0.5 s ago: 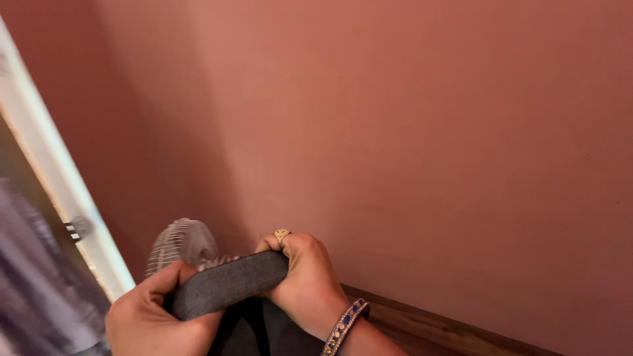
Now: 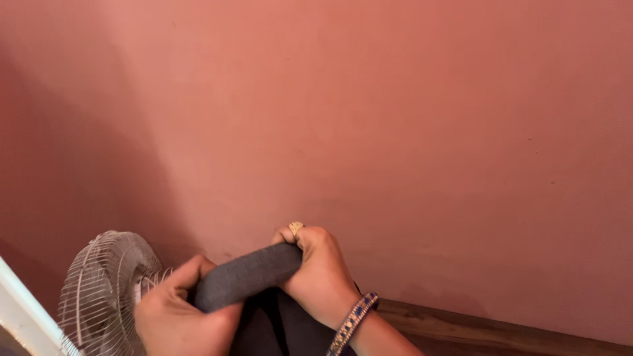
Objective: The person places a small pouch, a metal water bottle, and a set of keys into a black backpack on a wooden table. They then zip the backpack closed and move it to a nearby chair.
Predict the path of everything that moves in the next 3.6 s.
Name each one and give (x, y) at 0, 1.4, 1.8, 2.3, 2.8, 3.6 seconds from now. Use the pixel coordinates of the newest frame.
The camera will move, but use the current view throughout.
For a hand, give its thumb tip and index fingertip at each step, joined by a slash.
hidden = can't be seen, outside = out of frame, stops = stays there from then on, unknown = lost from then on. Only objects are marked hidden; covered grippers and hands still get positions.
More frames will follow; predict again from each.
black and grey backpack: (272, 321) outside outside outside outside outside
left hand: (235, 286)/(225, 289) outside outside outside outside outside
right hand: (261, 268)/(279, 266) outside outside outside outside outside

